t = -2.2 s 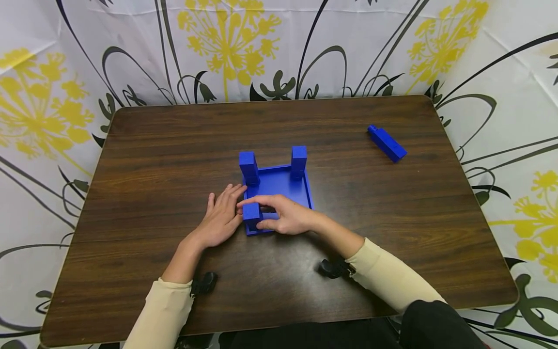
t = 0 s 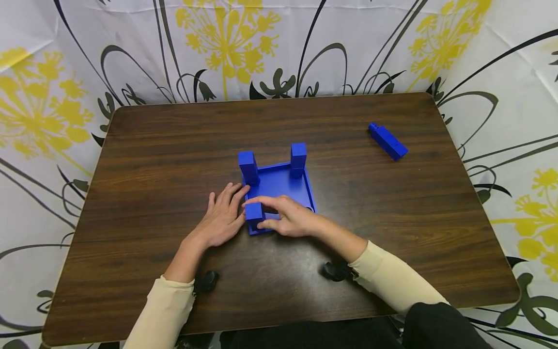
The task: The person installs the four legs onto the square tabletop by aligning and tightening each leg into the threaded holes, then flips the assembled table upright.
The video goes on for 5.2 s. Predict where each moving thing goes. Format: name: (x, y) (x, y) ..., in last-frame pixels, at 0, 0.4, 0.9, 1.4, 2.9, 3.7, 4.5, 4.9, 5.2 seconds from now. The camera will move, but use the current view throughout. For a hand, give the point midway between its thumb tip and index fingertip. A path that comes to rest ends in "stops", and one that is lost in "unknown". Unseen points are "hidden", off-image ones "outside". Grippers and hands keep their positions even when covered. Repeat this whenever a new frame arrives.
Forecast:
blue square table leg: (389, 142) (389, 142) (389, 142) (389, 142) (387, 142) (386, 142) (372, 140) (340, 163) (320, 189)
right hand: (240, 214) (240, 213) (259, 207) (349, 147) (378, 147) (376, 144) (356, 139) (327, 161) (309, 187)

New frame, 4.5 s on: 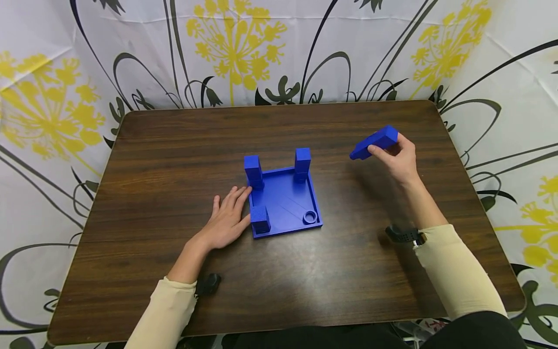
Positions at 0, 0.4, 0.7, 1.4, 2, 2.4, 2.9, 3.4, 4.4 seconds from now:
blue square table leg: (375, 142) (344, 164) (326, 189) (315, 206) stops
right hand: (359, 144) (330, 165) (313, 190) (300, 209) (299, 204) (299, 208) stops

